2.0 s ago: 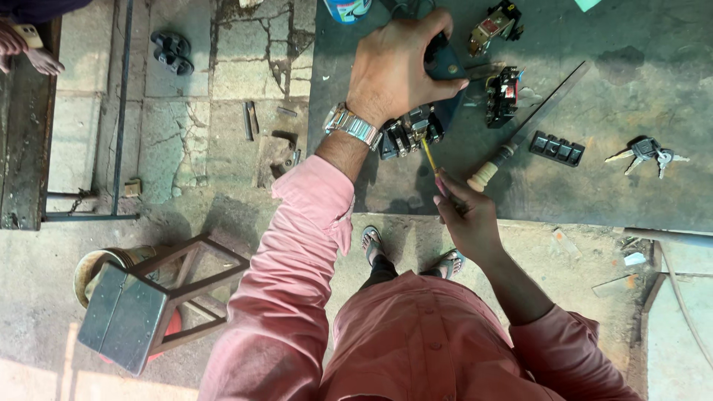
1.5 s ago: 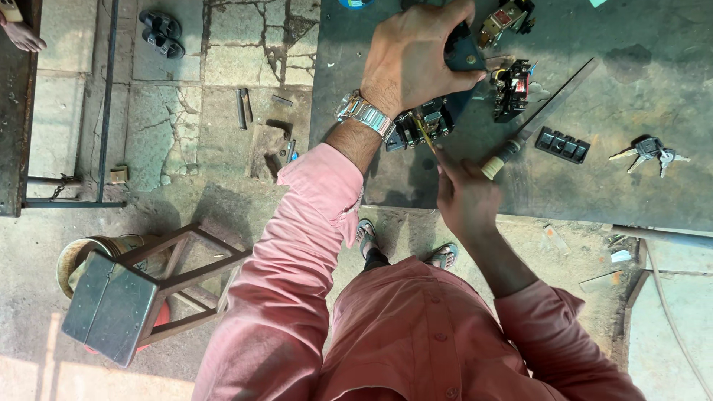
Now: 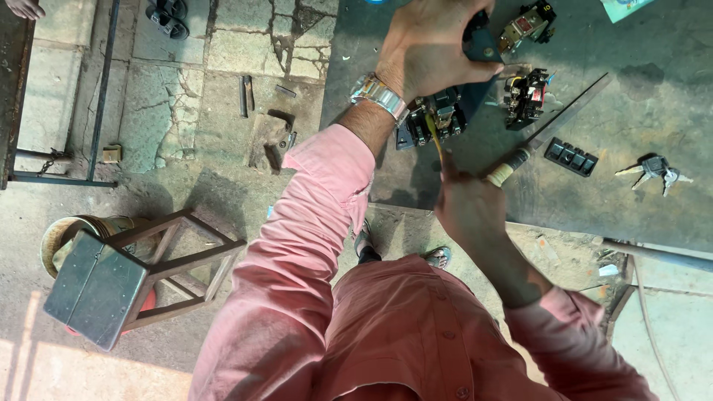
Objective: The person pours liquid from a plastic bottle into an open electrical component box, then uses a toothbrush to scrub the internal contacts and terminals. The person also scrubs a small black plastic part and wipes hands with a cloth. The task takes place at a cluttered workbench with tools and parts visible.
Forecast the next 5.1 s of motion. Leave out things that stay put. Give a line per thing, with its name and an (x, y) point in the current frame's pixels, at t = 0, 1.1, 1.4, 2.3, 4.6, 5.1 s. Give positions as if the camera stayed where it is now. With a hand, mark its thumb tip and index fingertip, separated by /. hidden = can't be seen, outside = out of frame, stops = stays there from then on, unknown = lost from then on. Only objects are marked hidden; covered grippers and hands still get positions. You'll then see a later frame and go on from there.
yellow and pink toothbrush: (440, 150) (438, 153) (435, 145) (427, 141) (430, 143) (427, 157)
right hand: (443, 179)/(447, 148) (443, 167)/(445, 149) (437, 167)/(441, 150) (433, 182)/(435, 155) (442, 168)/(440, 149) (443, 180)/(436, 163)

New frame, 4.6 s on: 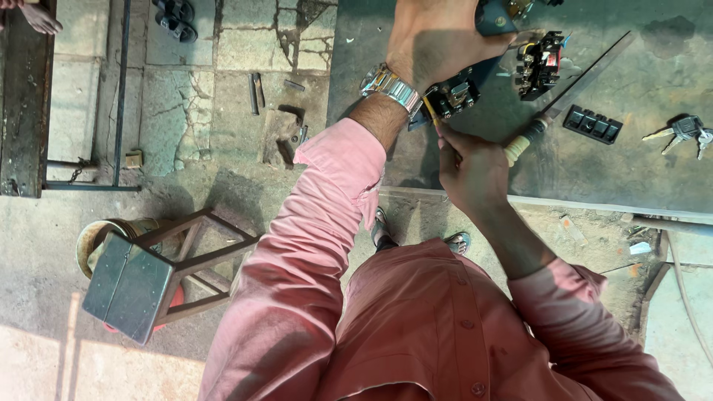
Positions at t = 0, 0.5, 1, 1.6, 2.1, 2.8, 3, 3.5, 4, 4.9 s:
blue-grey electrical component box: (463, 72) (458, 77) (457, 76) (457, 76) (453, 70) (457, 77) (452, 77) (447, 76) (445, 73) (447, 66)
yellow and pink toothbrush: (436, 123) (433, 137) (429, 131) (443, 143) (441, 128) (452, 152) (465, 138) (449, 154) (443, 133) (459, 147)
right hand: (449, 147)/(446, 128) (451, 159)/(442, 142) (442, 150)/(433, 129) (453, 157)/(442, 140) (459, 151)/(451, 134) (470, 170)/(461, 154) (474, 161)/(471, 142) (456, 163)/(456, 151) (455, 150)/(455, 139) (468, 153)/(465, 143)

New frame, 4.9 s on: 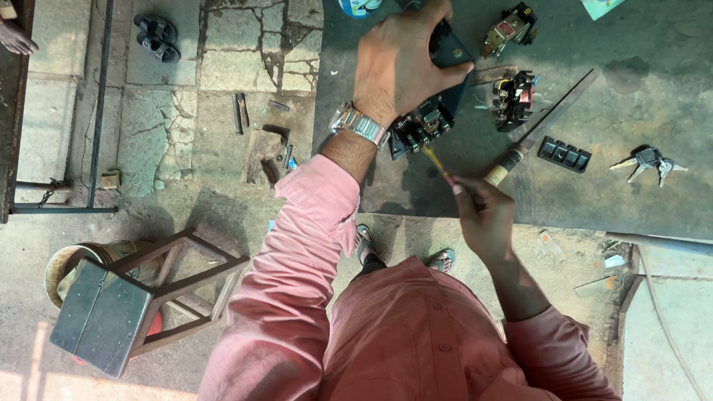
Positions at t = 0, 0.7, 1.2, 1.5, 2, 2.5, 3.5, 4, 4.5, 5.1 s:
blue-grey electrical component box: (431, 98) (436, 100) (432, 102) (431, 102) (420, 101) (390, 124) (380, 122) (392, 126) (376, 126) (370, 134)
yellow and pink toothbrush: (444, 173) (447, 158) (466, 172) (452, 150) (464, 173) (427, 155) (422, 152) (416, 149) (423, 165) (398, 179)
left hand: (464, 63)/(445, 16) (471, 67)/(456, 15) (467, 70)/(452, 20) (469, 69)/(461, 18) (453, 80)/(438, 30) (380, 125)/(364, 82) (374, 120)/(356, 78) (396, 119)/(377, 76) (365, 126)/(341, 87) (350, 135)/(322, 101)
right hand: (453, 179)/(449, 169) (455, 167)/(454, 157) (473, 187)/(473, 175) (464, 168)/(463, 159) (475, 186)/(475, 175) (428, 186)/(432, 164) (428, 170)/(425, 154) (429, 175)/(428, 156) (433, 187)/(428, 169) (411, 199)/(404, 180)

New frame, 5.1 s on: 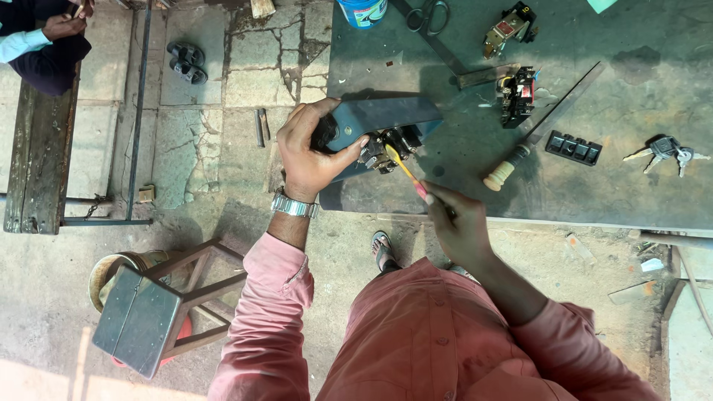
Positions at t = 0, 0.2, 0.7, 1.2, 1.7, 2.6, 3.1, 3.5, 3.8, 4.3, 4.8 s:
blue-grey electrical component box: (381, 134) (380, 135) (376, 135) (401, 118) (421, 107) (407, 113) (378, 134) (368, 138) (376, 137) (421, 174) (416, 167)
yellow and pink toothbrush: (413, 178) (404, 173) (422, 188) (415, 169) (412, 157) (436, 165) (410, 176) (419, 188) (474, 190) (449, 189) (441, 183)
left hand: (363, 136)/(335, 106) (364, 135)/(336, 106) (369, 129)/(340, 100) (406, 96)/(369, 73) (442, 87)/(396, 53) (417, 90)/(377, 56) (369, 130)/(333, 98) (358, 137)/(316, 103) (318, 126)/(309, 116) (340, 156)/(363, 151) (336, 161)/(354, 151)
right hand: (427, 197)/(419, 179) (421, 195)/(410, 180) (434, 202)/(426, 185) (419, 206)/(422, 183) (420, 182)/(418, 157) (444, 197)/(437, 181) (426, 196)/(416, 182) (440, 206)/(430, 193) (488, 222)/(482, 200) (457, 239)/(461, 214) (452, 230)/(456, 195)

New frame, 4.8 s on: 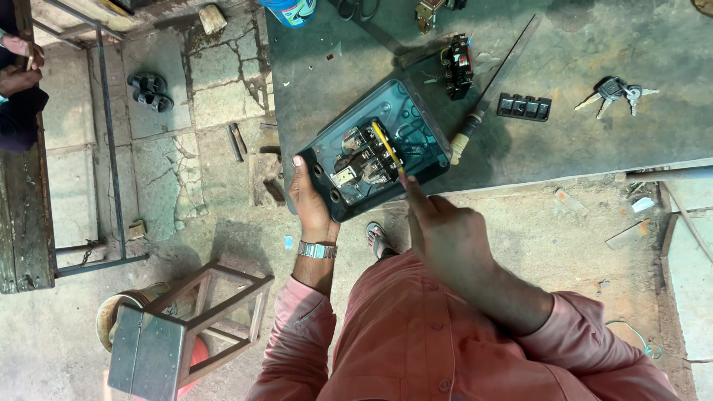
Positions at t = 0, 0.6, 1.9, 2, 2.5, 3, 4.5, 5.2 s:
blue-grey electrical component box: (372, 150) (359, 157) (365, 124) stops
yellow and pink toothbrush: (397, 163) (445, 192) (450, 227) (446, 188) (451, 217) (442, 193) (441, 171) (490, 118)
black ribbed plastic cover: hidden hidden (419, 190) (428, 189) (403, 186) (415, 192) (422, 185) (443, 119)
left hand: (295, 159)/(315, 145) (291, 174)/(308, 178) (393, 159)/(430, 147) (393, 159)/(431, 149) (372, 154)/(407, 123) (379, 159)/(410, 117) (382, 159)/(431, 131) (436, 99)/(439, 66)
right hand: (416, 207)/(413, 172) (478, 216)/(465, 198) (493, 234)/(466, 218) (493, 229)/(468, 210) (494, 226)/(468, 205) (482, 223)/(463, 194) (483, 210)/(461, 183) (519, 147)/(509, 120)

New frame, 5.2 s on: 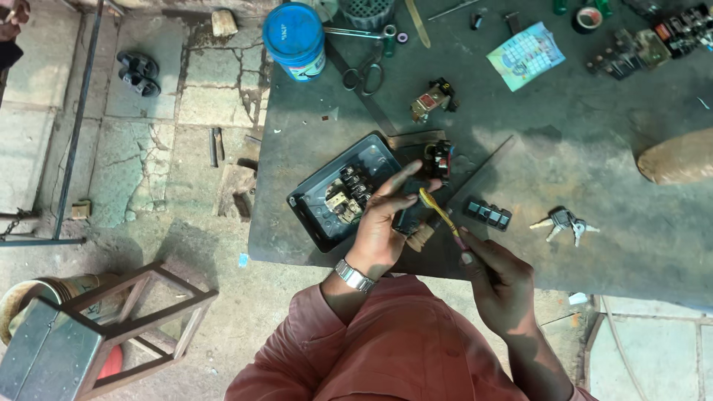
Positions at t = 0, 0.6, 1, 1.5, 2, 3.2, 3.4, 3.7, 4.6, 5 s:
yellow and pink toothbrush: (449, 223) (434, 193) (431, 219) (473, 195) (498, 216) (612, 241) (606, 231) (565, 223) (492, 235) (541, 179)
black ribbed plastic cover: (412, 207) (406, 189) (412, 188) (442, 204) (465, 223) (512, 183) stops
black ribbed plastic cover: (487, 213) (487, 213) (487, 213) (487, 213) (487, 213) (501, 214) (494, 215) (511, 215) (482, 248) (518, 196)
left hand: (408, 194)/(419, 163) (366, 156)/(414, 150) (381, 160)/(424, 156) (401, 177)/(454, 171) (438, 193)/(476, 189) (499, 229)/(506, 197) (491, 233)/(499, 207) (495, 213)/(517, 198) (419, 183)/(485, 158) (436, 192)/(501, 176)
right hand: (467, 254)/(463, 230) (464, 235)/(444, 204) (474, 244)/(455, 223) (507, 248)/(483, 222) (534, 254)/(512, 227) (614, 271)/(620, 251) (607, 261)/(608, 241) (558, 251)/(566, 245) (476, 272)/(495, 209) (494, 214)/(538, 163)

